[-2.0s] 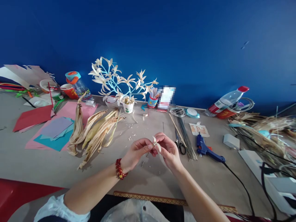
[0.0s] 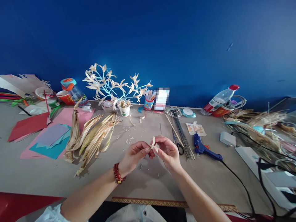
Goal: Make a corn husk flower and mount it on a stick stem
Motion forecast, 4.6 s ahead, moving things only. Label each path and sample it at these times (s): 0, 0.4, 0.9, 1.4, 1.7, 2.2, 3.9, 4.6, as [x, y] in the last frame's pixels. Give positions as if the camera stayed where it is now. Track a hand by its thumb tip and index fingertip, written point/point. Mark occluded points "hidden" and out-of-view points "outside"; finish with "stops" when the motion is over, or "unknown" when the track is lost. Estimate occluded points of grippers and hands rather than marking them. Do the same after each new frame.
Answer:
corn husk flower on thin stem: [154, 146] [153, 146] [153, 146] [151, 144] [146, 143] [144, 139] [139, 133] [141, 134]
blue hot glue gun: [203, 149] [203, 149] [203, 149] [203, 149] [203, 149] [203, 149] [161, 155] [159, 157]
left hand: [150, 148]/[150, 152] [150, 149]/[150, 153] [150, 149]/[150, 153] [148, 147]/[148, 151] [146, 145]/[147, 150] [145, 142]/[145, 148] [139, 138]/[139, 141] [140, 138]/[140, 142]
right hand: [155, 148]/[154, 145] [153, 148]/[153, 148] [154, 148]/[154, 148] [153, 150]/[151, 144] [152, 145]/[152, 142] [161, 138]/[161, 146] [155, 159]/[157, 157] [155, 160]/[158, 161]

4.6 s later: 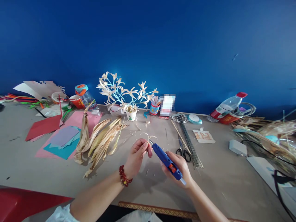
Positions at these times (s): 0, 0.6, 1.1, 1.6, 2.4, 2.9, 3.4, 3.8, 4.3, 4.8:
corn husk flower on thin stem: [149, 139] [149, 139] [149, 139] [148, 139] [142, 132] [138, 130] [138, 131] [142, 134] [148, 141] [150, 143]
blue hot glue gun: [167, 162] [167, 163] [167, 163] [166, 163] [199, 150] [209, 153] [212, 157] stops
small corn husk petal: [147, 125] [147, 125] [147, 125] [147, 125] [147, 125] [147, 125] [147, 123] [152, 134] [155, 143] [153, 141]
left hand: [148, 142]/[148, 147] [147, 142]/[148, 147] [147, 142]/[148, 147] [147, 142]/[147, 146] [143, 138]/[142, 142] [139, 136]/[140, 140] [139, 136]/[139, 141] [143, 139]/[143, 143] [149, 143]/[149, 148] [150, 144]/[151, 150]
right hand: [162, 165]/[166, 167] [163, 165]/[166, 168] [162, 165]/[167, 168] [162, 166]/[169, 169] [202, 157]/[201, 152] [215, 153]/[212, 148] [147, 126]/[147, 126] [152, 134]/[153, 135] [157, 142]/[156, 143] [156, 141]/[156, 141]

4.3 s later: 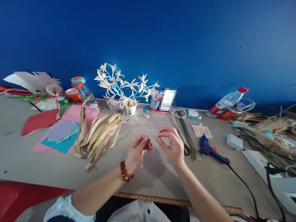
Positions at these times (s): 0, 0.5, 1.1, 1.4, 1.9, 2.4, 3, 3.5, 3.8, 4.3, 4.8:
corn husk flower on thin stem: [148, 135] [150, 137] [152, 137] [152, 136] [153, 137] [152, 137] [155, 141] stops
left hand: [149, 137]/[149, 142] [150, 139]/[151, 144] [151, 139]/[152, 145] [151, 140]/[152, 145] [152, 140]/[153, 145] [151, 140]/[152, 145] [153, 144]/[153, 147] [154, 145]/[155, 149] [153, 145]/[154, 147] [152, 146]/[155, 149] [151, 147]/[155, 148]
right hand: [157, 136]/[157, 137] [156, 135]/[156, 136] [157, 135]/[156, 137] [157, 136]/[156, 137] [157, 137]/[155, 137] [158, 138]/[160, 131] [162, 145]/[162, 143] [162, 145]/[160, 144] [162, 145]/[167, 142] [159, 145]/[158, 146] [159, 146]/[158, 146]

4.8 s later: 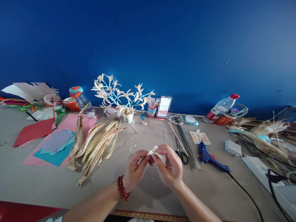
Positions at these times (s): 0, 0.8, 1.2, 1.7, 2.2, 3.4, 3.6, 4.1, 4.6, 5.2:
corn husk flower on thin stem: [153, 152] [151, 154] [146, 146] [143, 142] [138, 139] [143, 140] stops
blue hot glue gun: [210, 158] [210, 158] [210, 158] [210, 158] [210, 158] [200, 163] [173, 168] [165, 165] stops
left hand: [148, 157]/[152, 158] [146, 156]/[150, 158] [145, 149]/[147, 154] [143, 146]/[145, 155] [142, 144]/[142, 151] [143, 145]/[144, 152] stops
right hand: [155, 156]/[154, 156] [168, 154]/[160, 157] [164, 145]/[162, 147] [158, 147]/[156, 149] [158, 148]/[166, 160] [193, 166]/[189, 161] [166, 173]/[165, 167] [161, 167]/[163, 170] [162, 167]/[164, 171] [161, 167]/[165, 172]

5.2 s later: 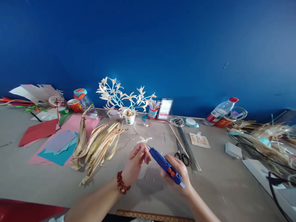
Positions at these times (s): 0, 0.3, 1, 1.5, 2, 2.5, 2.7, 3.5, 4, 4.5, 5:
corn husk flower on thin stem: [145, 142] [145, 142] [144, 141] [144, 141] [143, 140] [133, 135] [135, 136] [142, 140] [149, 144] [148, 143] [153, 147]
blue hot glue gun: [166, 166] [166, 166] [166, 167] [165, 171] [199, 149] [206, 157] [209, 160] stops
small corn husk petal: [146, 125] [146, 125] [146, 125] [146, 125] [146, 125] [146, 125] [146, 125] [158, 143] [155, 148] [156, 154] [160, 155]
left hand: [145, 147]/[146, 154] [145, 147]/[146, 153] [145, 147]/[145, 153] [145, 147]/[145, 151] [145, 146]/[145, 153] [137, 142]/[138, 147] [139, 143]/[139, 149] [143, 147]/[145, 152] [148, 149]/[151, 155] [149, 150]/[149, 156] [153, 153]/[153, 159]
right hand: [162, 167]/[166, 172] [162, 168]/[166, 172] [162, 168]/[166, 172] [161, 171]/[164, 173] [199, 156]/[199, 151] unknown

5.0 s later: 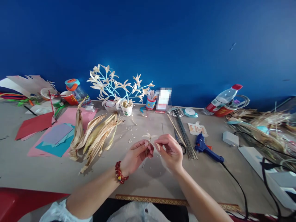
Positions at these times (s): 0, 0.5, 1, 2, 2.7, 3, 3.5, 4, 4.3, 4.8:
corn husk flower on thin stem: [150, 138] [151, 140] [152, 140] [152, 146] [153, 148] [153, 149] [153, 146] stops
small corn husk petal: [156, 145] [154, 146] [154, 147] [157, 150] [158, 154] [159, 155] [158, 152] [158, 152] [158, 150] [156, 153]
left hand: [149, 143]/[149, 149] [150, 144]/[150, 150] [150, 145]/[151, 151] [149, 147]/[151, 154] [150, 149]/[152, 156] [151, 150]/[153, 156] [150, 148]/[151, 154] stops
right hand: [156, 144]/[155, 144] [156, 143]/[154, 143] [156, 143]/[154, 143] [155, 149]/[156, 151] [156, 151]/[157, 152] [156, 152]/[157, 153] [157, 151]/[157, 151] [155, 149]/[156, 152] [158, 149]/[158, 148] [159, 150]/[155, 150]

